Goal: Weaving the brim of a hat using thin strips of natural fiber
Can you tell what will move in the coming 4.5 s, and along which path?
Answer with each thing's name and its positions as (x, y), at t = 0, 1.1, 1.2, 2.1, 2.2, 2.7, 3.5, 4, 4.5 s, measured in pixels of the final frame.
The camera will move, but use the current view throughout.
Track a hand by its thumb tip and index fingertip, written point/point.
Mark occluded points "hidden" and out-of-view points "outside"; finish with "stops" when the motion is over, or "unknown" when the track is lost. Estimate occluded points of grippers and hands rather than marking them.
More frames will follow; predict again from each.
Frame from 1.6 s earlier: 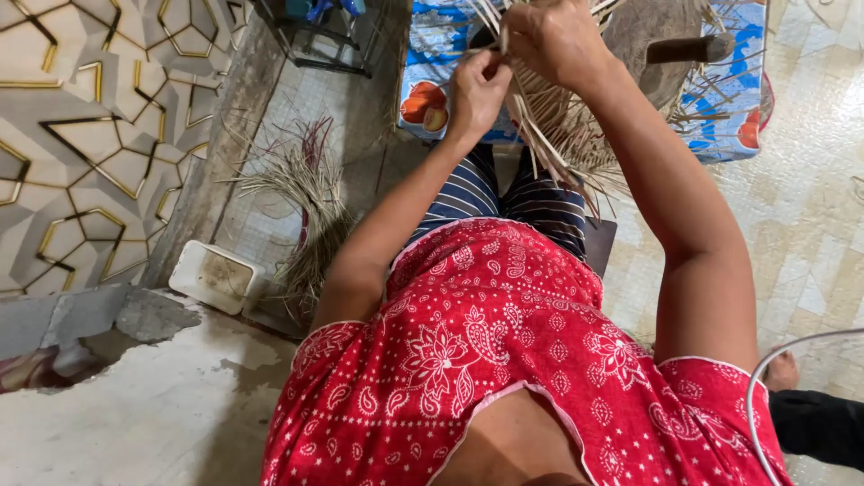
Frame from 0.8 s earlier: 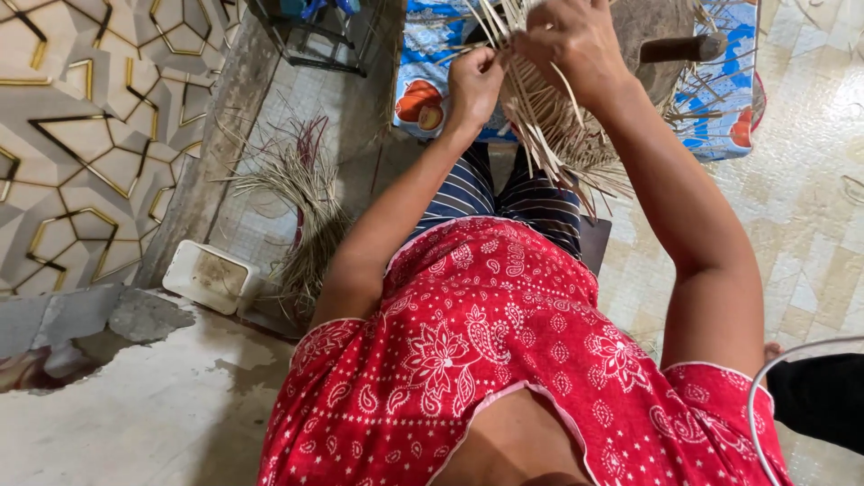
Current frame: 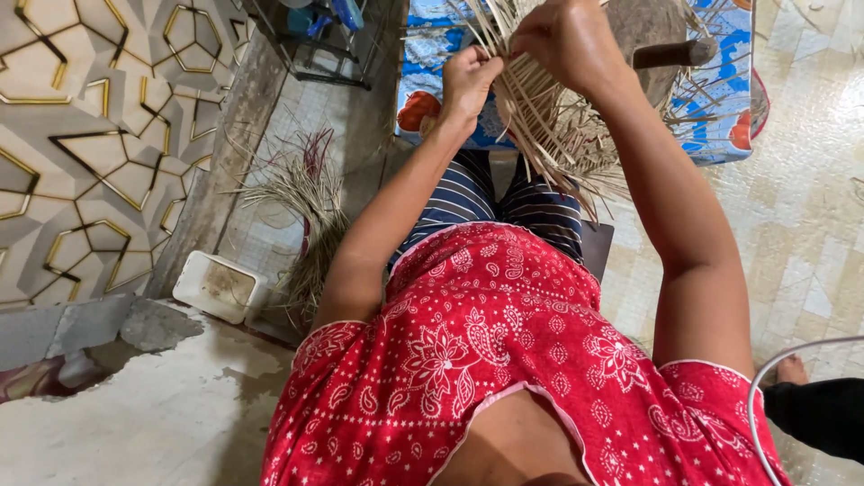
left hand: (503, 68)/(501, 61) (505, 65)/(501, 63) (506, 68)/(501, 61) (492, 68)/(491, 74) (492, 67)/(493, 73) (492, 67)/(495, 74) (495, 63)/(491, 73) (498, 68)/(500, 65) (487, 69)/(491, 77)
right hand: (520, 37)/(516, 36) (534, 56)/(516, 59) (518, 55)/(513, 47) (521, 160)/(512, 160) (526, 116)/(521, 114) (517, 78)/(516, 87) (771, 68)/(767, 67) (482, 47)/(483, 39) (500, 47)/(494, 49)

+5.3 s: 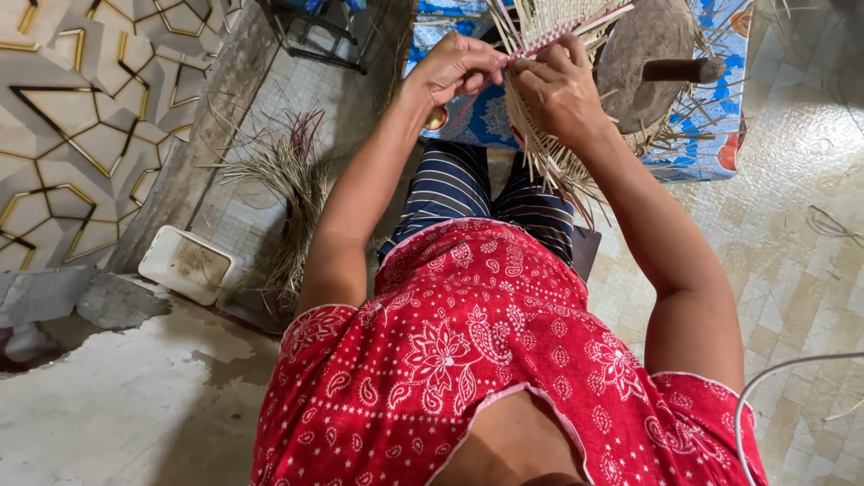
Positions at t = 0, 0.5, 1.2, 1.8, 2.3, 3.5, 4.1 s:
left hand: (499, 63)/(507, 63) (506, 58)/(506, 66) (510, 59)/(509, 68) (512, 53)/(509, 61) (508, 48)/(517, 57) (502, 86)/(497, 110) (507, 101)/(509, 95)
right hand: (511, 76)/(525, 85) (505, 75)/(510, 80) (519, 81)/(513, 57) (514, 32)/(515, 24) (531, 45)/(532, 54) (513, 103)/(510, 98) (509, 42)/(503, 61)

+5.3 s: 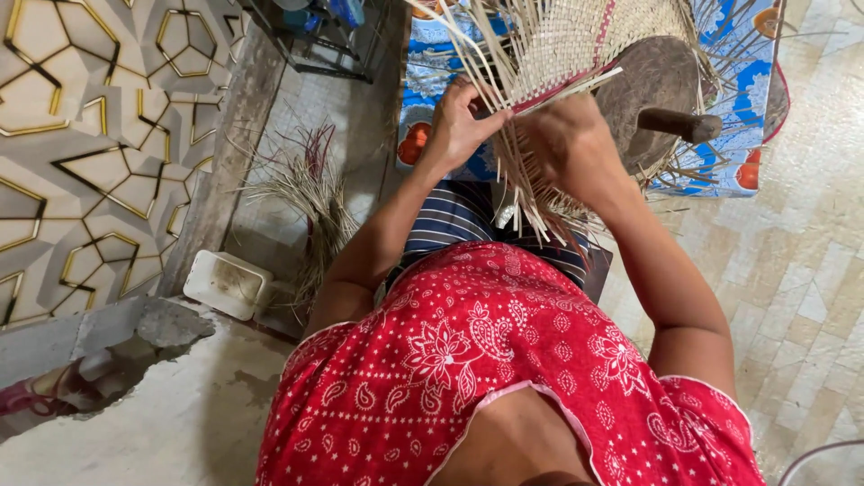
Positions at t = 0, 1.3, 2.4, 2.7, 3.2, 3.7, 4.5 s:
partly woven straw hat: (586, 92) (570, 93) (570, 96) stops
left hand: (510, 115)/(505, 96) (488, 114)/(487, 113) (483, 113)/(487, 120) (479, 115)/(473, 125) (487, 113)/(482, 117) (488, 113)/(486, 120) (479, 123)/(483, 120)
right hand: (537, 122)/(521, 120) (494, 191)/(492, 187) (500, 99)/(495, 107) (504, 94)/(497, 90) (465, 89)/(474, 84) (493, 135)/(486, 130) (487, 143)/(490, 136)

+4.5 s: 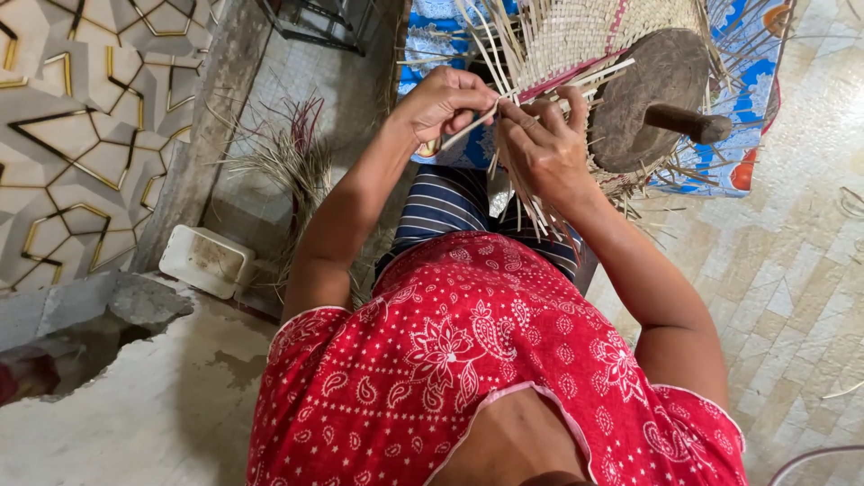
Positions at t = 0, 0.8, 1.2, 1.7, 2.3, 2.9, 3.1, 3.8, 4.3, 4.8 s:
left hand: (490, 105)/(494, 102) (496, 98)/(499, 103) (496, 104)/(503, 101) (498, 107)/(499, 102) (501, 100)/(507, 108) (504, 102)/(505, 101) (507, 96)/(504, 116) (505, 94)/(505, 91) (506, 94)/(500, 97) (513, 94)/(503, 90)
right hand: (498, 128)/(502, 121) (522, 121)/(513, 90) (496, 101)/(501, 90) (503, 91)/(509, 83) (509, 93)/(507, 93) (504, 96)/(526, 92) (516, 107)/(512, 105) (515, 69)/(521, 65) (527, 93)/(527, 99) (514, 82)/(516, 71)

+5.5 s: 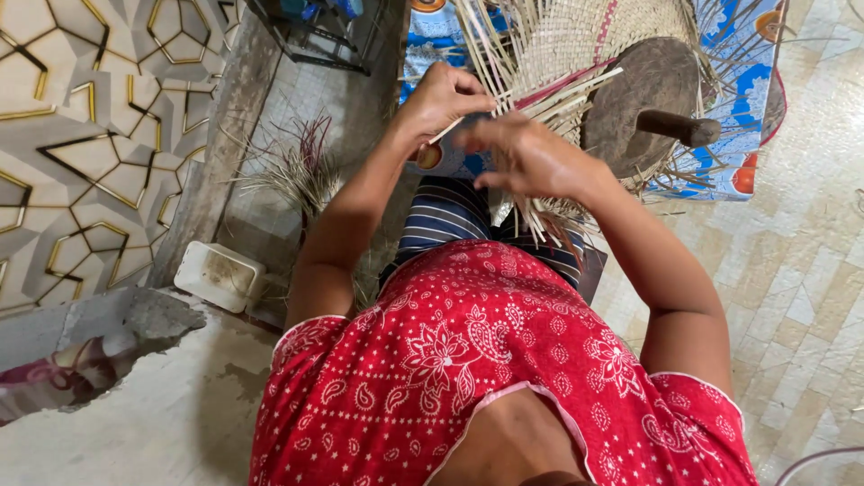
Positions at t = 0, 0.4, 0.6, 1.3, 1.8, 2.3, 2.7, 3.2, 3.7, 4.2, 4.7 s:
right hand: (481, 183)/(457, 147) (488, 197)/(486, 183) (486, 195)/(485, 183) (499, 86)/(494, 75) (507, 103)/(507, 124) (503, 130)/(504, 120) (497, 132)/(500, 124) (506, 130)/(498, 117) (495, 111)/(507, 107) (499, 86)/(497, 70) (501, 113)/(501, 106)

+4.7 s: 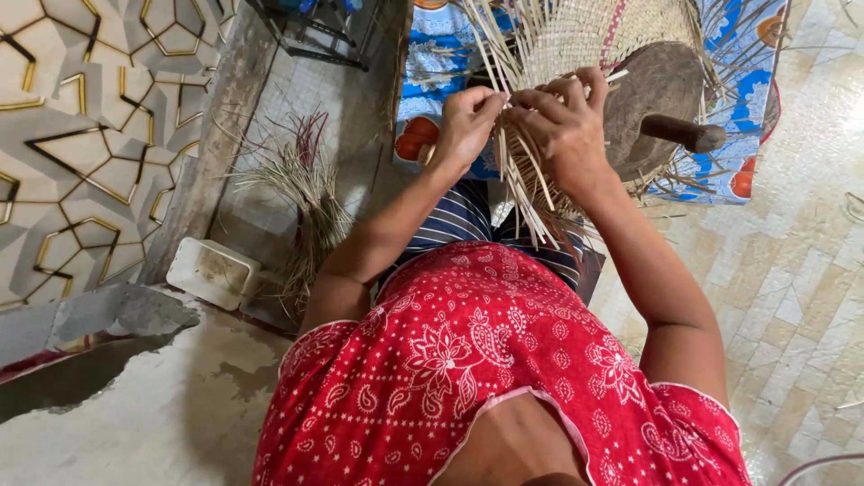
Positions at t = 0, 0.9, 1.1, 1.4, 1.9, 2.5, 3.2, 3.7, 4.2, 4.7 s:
left hand: (504, 98)/(508, 114) (510, 96)/(502, 119) (516, 103)/(520, 112) (515, 104)/(519, 92) (512, 100)/(511, 97) (517, 100)/(505, 96) (499, 100)/(498, 98) (502, 97)/(499, 101) (503, 95)/(503, 98) (495, 96)/(481, 105)
right hand: (506, 114)/(506, 106) (516, 109)/(512, 111) (500, 79)/(522, 77) (522, 51)/(525, 60) (511, 133)/(513, 139) (542, 99)/(535, 93) (464, 176)/(453, 165) (483, 172)/(480, 167) (519, 120)/(509, 123) (510, 77)/(510, 77)

